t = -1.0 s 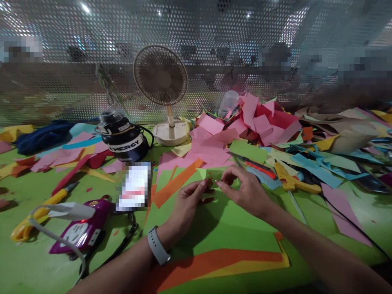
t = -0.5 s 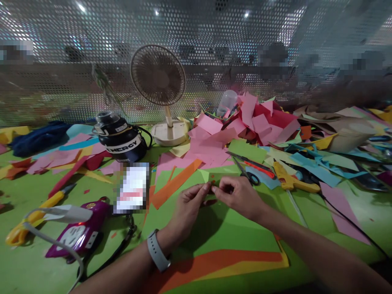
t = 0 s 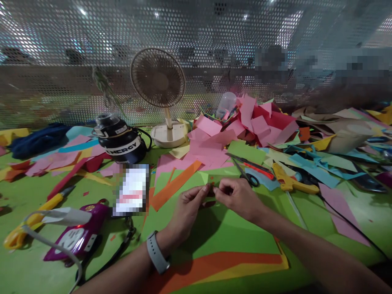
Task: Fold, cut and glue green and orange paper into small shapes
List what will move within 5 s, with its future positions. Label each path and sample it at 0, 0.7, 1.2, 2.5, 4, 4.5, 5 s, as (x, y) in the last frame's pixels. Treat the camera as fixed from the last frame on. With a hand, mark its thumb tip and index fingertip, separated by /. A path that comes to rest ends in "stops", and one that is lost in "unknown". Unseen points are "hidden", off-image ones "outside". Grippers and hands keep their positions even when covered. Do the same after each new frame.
left hand: (212, 188)/(215, 190) (210, 186)/(212, 190) (212, 186)/(214, 193) (212, 188)/(214, 193) (215, 192)/(210, 197) (211, 188)/(212, 194) (220, 194)/(215, 201)
right hand: (215, 189)/(227, 198) (218, 177)/(219, 173) (215, 185)/(221, 185) (218, 181)/(217, 174) (217, 182)/(214, 177) (217, 181)/(215, 174) (219, 175)/(213, 173)

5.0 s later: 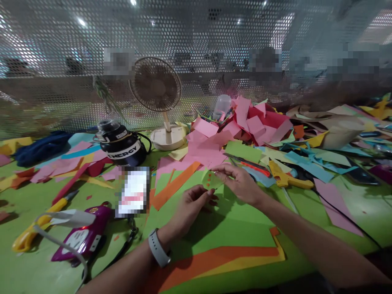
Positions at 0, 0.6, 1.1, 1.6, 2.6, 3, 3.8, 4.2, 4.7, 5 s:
folded green paper with orange dots: (213, 180) (207, 176) (200, 177) (198, 179) (195, 182) (193, 181) stops
yellow hot glue gun: (283, 177) (283, 177) (283, 177) (283, 177) (294, 169) (277, 165) (235, 189) stops
left hand: (217, 191)/(213, 199) (204, 182)/(202, 186) (208, 186)/(207, 184) unknown
right hand: (215, 173)/(211, 172) (230, 163)/(227, 161) (212, 183)/(209, 171) (249, 165)/(243, 162) (295, 177)/(290, 168) (255, 172)/(254, 175) (223, 196)/(236, 199) stops

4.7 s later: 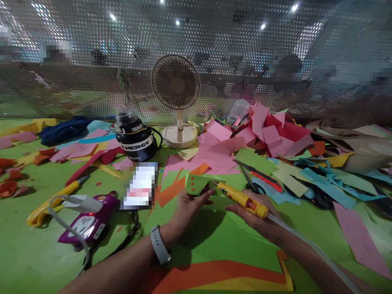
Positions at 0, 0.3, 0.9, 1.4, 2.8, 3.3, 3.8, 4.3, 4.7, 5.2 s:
folded green paper with orange dots: (200, 185) (200, 184) (199, 184) (199, 184) (175, 162) (156, 149) (200, 180) (205, 182) (209, 178) (213, 184)
yellow hot glue gun: (244, 201) (245, 201) (245, 201) (245, 202) (300, 197) (296, 197) (288, 200) stops
left hand: (215, 191)/(212, 191) (215, 192)/(212, 191) (215, 191)/(212, 191) (214, 192)/(212, 191) (188, 165)/(183, 164) (173, 154)/(166, 153) (213, 191)/(209, 189) (216, 194)/(214, 194) (197, 187)/(197, 182) (180, 171)/(180, 170)
right hand: (228, 206)/(242, 212) (229, 206)/(243, 212) (230, 206)/(244, 212) (231, 207)/(244, 211) (297, 200)/(290, 191) (304, 204)/(290, 191) (270, 192)/(263, 184) (226, 189)/(221, 184) (224, 182)/(225, 179) (227, 186)/(226, 185)

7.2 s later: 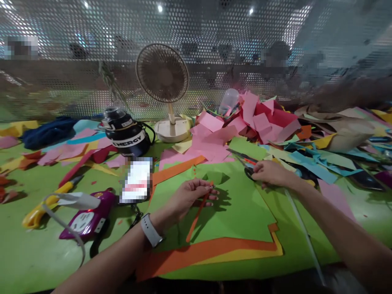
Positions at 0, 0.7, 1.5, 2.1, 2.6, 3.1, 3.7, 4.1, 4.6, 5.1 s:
black-handled scissors: (247, 167) (240, 199) stops
left hand: (216, 187)/(212, 187) (209, 185)/(209, 182) (209, 186)/(208, 186) (209, 187)/(208, 187) (209, 187)/(208, 186) (208, 185)/(207, 180) (210, 187)/(210, 182) (211, 187)/(209, 185) stops
right hand: (250, 179)/(254, 177) (239, 212)/(245, 203) stops

